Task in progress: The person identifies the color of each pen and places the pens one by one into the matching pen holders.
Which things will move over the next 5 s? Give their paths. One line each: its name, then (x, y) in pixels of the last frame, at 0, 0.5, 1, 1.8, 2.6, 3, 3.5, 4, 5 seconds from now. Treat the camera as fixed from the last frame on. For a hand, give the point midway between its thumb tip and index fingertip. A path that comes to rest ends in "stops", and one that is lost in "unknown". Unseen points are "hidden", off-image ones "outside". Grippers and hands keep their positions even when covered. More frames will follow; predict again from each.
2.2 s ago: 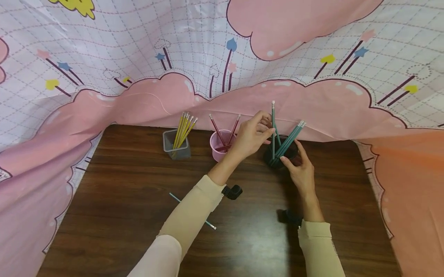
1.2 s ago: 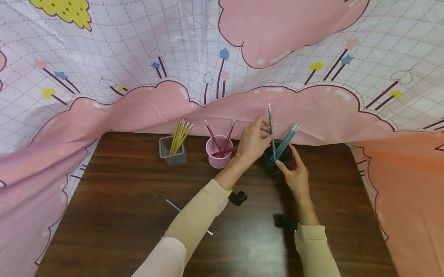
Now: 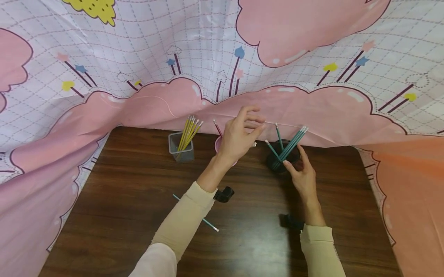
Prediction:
teal pencil with white eraser: (196, 212) (196, 212) (196, 212) (196, 212) (196, 212) (196, 212) (195, 213) (197, 212) (200, 204)
left hand: (265, 120) (262, 129) (252, 145) (227, 174) (219, 204) (214, 216) (211, 221) (211, 220) (214, 201)

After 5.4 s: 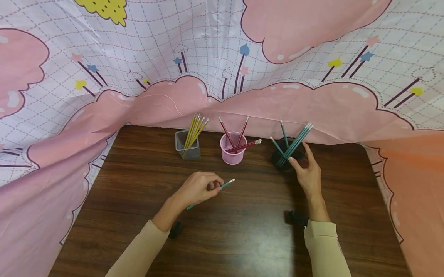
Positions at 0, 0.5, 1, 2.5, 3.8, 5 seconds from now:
teal pencil with white eraser: (211, 194) (227, 183) (237, 176) (263, 150) (280, 127) (283, 138)
left hand: (225, 187) (237, 173) (247, 165) (269, 134) (280, 113) (268, 113)

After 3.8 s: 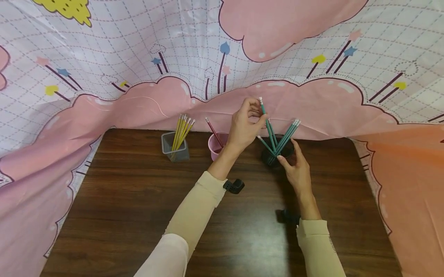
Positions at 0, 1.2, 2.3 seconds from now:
teal pencil with white eraser: (268, 125) (272, 136) (272, 136)
left hand: (266, 112) (253, 113) (219, 134)

